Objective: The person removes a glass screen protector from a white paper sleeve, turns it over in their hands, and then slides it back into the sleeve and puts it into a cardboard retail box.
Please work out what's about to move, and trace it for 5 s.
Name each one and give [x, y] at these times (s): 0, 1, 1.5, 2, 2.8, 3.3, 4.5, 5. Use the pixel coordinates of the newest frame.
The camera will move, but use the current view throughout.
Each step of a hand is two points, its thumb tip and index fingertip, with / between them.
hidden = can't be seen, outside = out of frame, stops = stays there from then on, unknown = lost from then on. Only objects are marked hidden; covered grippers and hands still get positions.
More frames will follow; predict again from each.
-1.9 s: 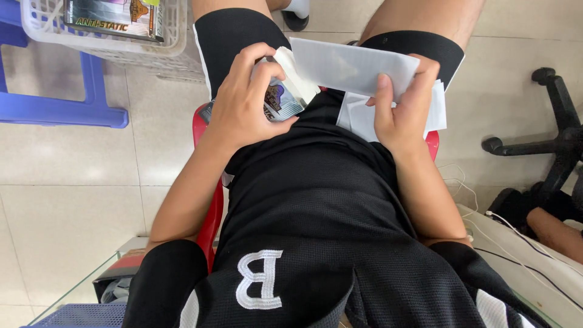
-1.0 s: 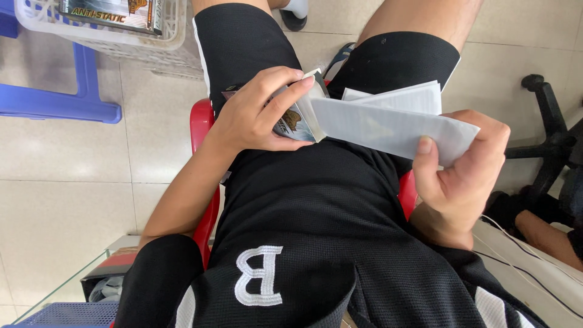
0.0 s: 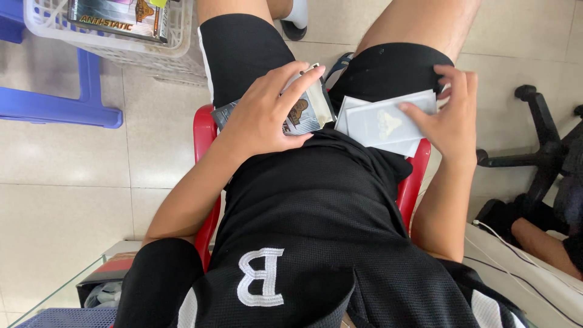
printed cardboard retail box: [290, 111] [280, 104] [210, 137] stops
white paper sleeve: [392, 120] [395, 116] [414, 107] [393, 131] [376, 156] [348, 112] [261, 33] [272, 35]
black glass screen protector: hidden hidden hidden hidden hidden [471, 116] [313, 86] [325, 71]
left hand: [311, 134]/[320, 69] [309, 116]/[302, 67] [330, 132]/[334, 88] [377, 178]/[417, 112] [368, 167]/[394, 125] [345, 138]/[366, 105] [255, 53]/[344, 54] [277, 60]/[334, 66]
right hand: [403, 107]/[437, 67] [420, 110]/[433, 91] [464, 94]/[470, 95] [402, 112]/[462, 96] [396, 141]/[421, 133] [555, 116]/[554, 115] [286, 215]/[267, 174] [299, 209]/[274, 150]

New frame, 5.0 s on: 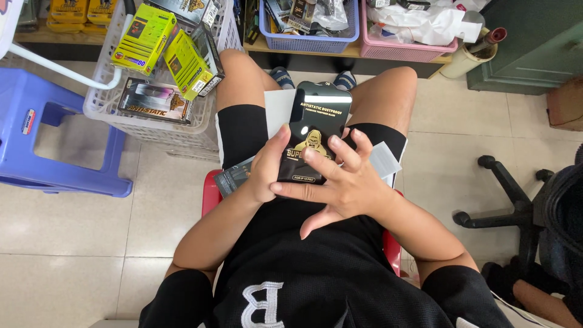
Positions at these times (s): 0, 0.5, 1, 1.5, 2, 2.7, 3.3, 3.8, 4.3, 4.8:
white paper sleeve: [279, 111] [292, 115] [302, 122] [290, 110] [305, 123] [330, 158] [319, 154] [330, 145] [324, 145] [324, 148]
black glass screen protector: [314, 133] [315, 147] [321, 158] [313, 142] [325, 153] [398, 154] [426, 151] [396, 132] [368, 133] [352, 133]
left hand: [281, 127]/[320, 130] [290, 127]/[327, 136] [301, 138]/[342, 154] [294, 121]/[350, 133] [299, 142]/[347, 142] [326, 156]/[324, 148] [322, 157]/[324, 149] [333, 155]/[326, 139] [329, 146]/[327, 136] [329, 148]/[326, 136]
right hand: [300, 239]/[279, 188] [331, 210]/[301, 142] [353, 197]/[321, 119] [449, 71]/outside [349, 157]/[347, 95] [410, 151]/[429, 140] [456, 157]/[485, 146] [405, 137]/[463, 125] [392, 138]/[404, 128] [355, 152]/[359, 142]

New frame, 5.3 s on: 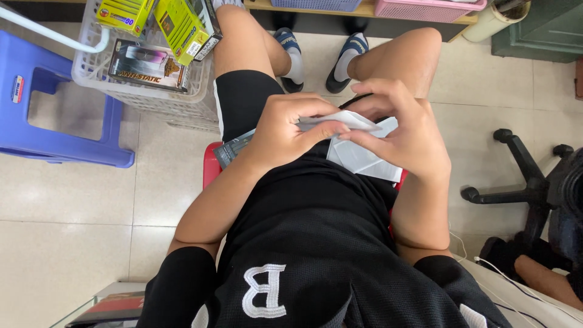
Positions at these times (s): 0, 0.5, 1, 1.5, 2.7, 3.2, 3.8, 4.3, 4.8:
printed cardboard retail box: [235, 149] [285, 142] [283, 135] [290, 147] [283, 136] [254, 139] stops
white paper sleeve: [337, 122] [345, 118] [339, 128] [366, 145] hidden hidden hidden hidden hidden
white paper sleeve: [360, 153] [360, 153] [360, 153] [360, 153] [374, 138] [361, 133] [334, 145] stops
left hand: [340, 126]/[337, 114] [296, 168]/[298, 129] [291, 156]/[286, 97] [303, 161]/[302, 121] [294, 158]/[292, 100] [335, 162]/[348, 104] [340, 165]/[354, 159] [340, 165]/[344, 168] [340, 162]/[344, 161]
right hand: [343, 135]/[354, 101] [367, 121]/[379, 101] [359, 132]/[371, 121] [393, 147]/[413, 136] [395, 135]/[408, 119] [402, 117]/[421, 113] [356, 136]/[376, 122] [357, 141]/[370, 132] [353, 146]/[367, 136]

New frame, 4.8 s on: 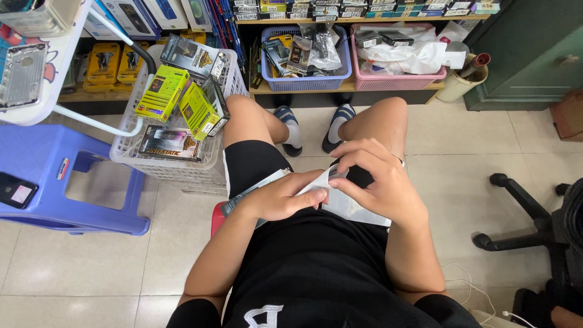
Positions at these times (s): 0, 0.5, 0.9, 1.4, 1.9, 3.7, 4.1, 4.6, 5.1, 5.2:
white paper sleeve: [317, 184] [318, 185] [310, 167] [286, 151] [247, 121] [268, 133] [296, 162] [302, 163] stops
black glass screen protector: [335, 170] [366, 172] [339, 192] [307, 179] [279, 149] [296, 151] [337, 148] [415, 157] [404, 152] [391, 149]
left hand: [323, 193]/[330, 195] [317, 204]/[335, 185] [302, 165]/[334, 154] [280, 165]/[336, 165] [241, 131]/[299, 134] [262, 142]/[310, 148] [296, 167]/[311, 154] [296, 160]/[295, 148] [303, 171]/[297, 149] [302, 171]/[298, 146]
right hand: [332, 179]/[340, 170] [386, 164]/[396, 159] [377, 163]/[380, 160] [335, 156]/[338, 135] [276, 235]/[253, 213] [325, 107]/[303, 75] [331, 156]/[340, 137] [452, 147]/[484, 126] [443, 147]/[483, 129] [424, 146]/[460, 129]

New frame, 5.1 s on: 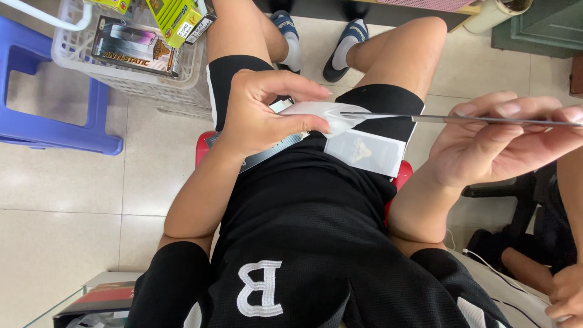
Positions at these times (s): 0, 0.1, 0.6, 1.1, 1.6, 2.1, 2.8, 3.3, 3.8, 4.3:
printed cardboard retail box: [273, 146] [273, 146] [273, 146] [273, 146] [273, 146] [273, 146] [284, 127] [293, 118] [291, 132] [306, 128]
white paper sleeve: [326, 115] [325, 117] [319, 108] [314, 112] [315, 108] [335, 105] [339, 89] [373, 118] [362, 144] hidden
black glass screen protector: [455, 119] [444, 114] [399, 96] [379, 79] [352, 85] hidden hidden hidden hidden hidden
left hand: [325, 127]/[322, 96] [324, 127]/[325, 93] [332, 110]/[330, 95] [337, 114]/[334, 97] [331, 110]/[324, 102] [345, 112]/[344, 97] [293, 156]/[290, 103] [306, 138]/[301, 84] [308, 151]/[301, 112] [312, 154]/[315, 108]
right hand: [517, 122]/[580, 106] [497, 118]/[556, 103] [439, 106]/[483, 87] [382, 86]/[427, 57] [367, 98]/[376, 87] [335, 118]/[350, 84] [371, 89]/[389, 72] [407, 125]/[433, 114] [398, 148]/[426, 144] [368, 161]/[376, 110]

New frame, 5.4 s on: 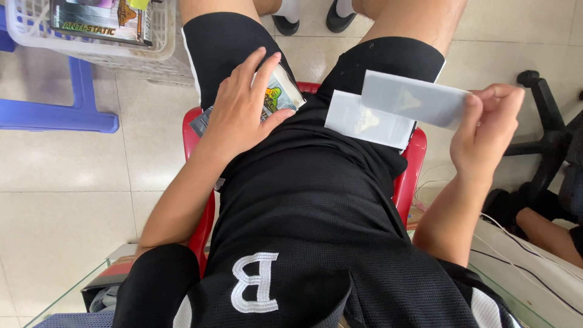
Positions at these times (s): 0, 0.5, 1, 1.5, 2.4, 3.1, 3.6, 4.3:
printed cardboard retail box: [271, 98] [208, 144] stops
white paper sleeve: [415, 99] [354, 134] [332, 117] [337, 124] [324, 80] [247, 31] [220, 24] [251, 39]
black glass screen protector: hidden hidden hidden hidden [347, 111] [300, 77] [282, 74] [303, 69]
left hand: [293, 113]/[273, 53] [355, 159]/[388, 123] [335, 158]/[362, 119] [334, 161]/[360, 118] [311, 118]/[337, 98] [254, 102]/[332, 52] [201, 62]/[314, 36] [231, 65]/[319, 56]
right hand: [473, 97]/[480, 102] [385, 92]/[417, 92] [364, 101]/[398, 82] [372, 119]/[387, 99] [392, 56]/[391, 57] [355, 155]/[367, 80] [290, 238]/[243, 181] [316, 201]/[268, 125]

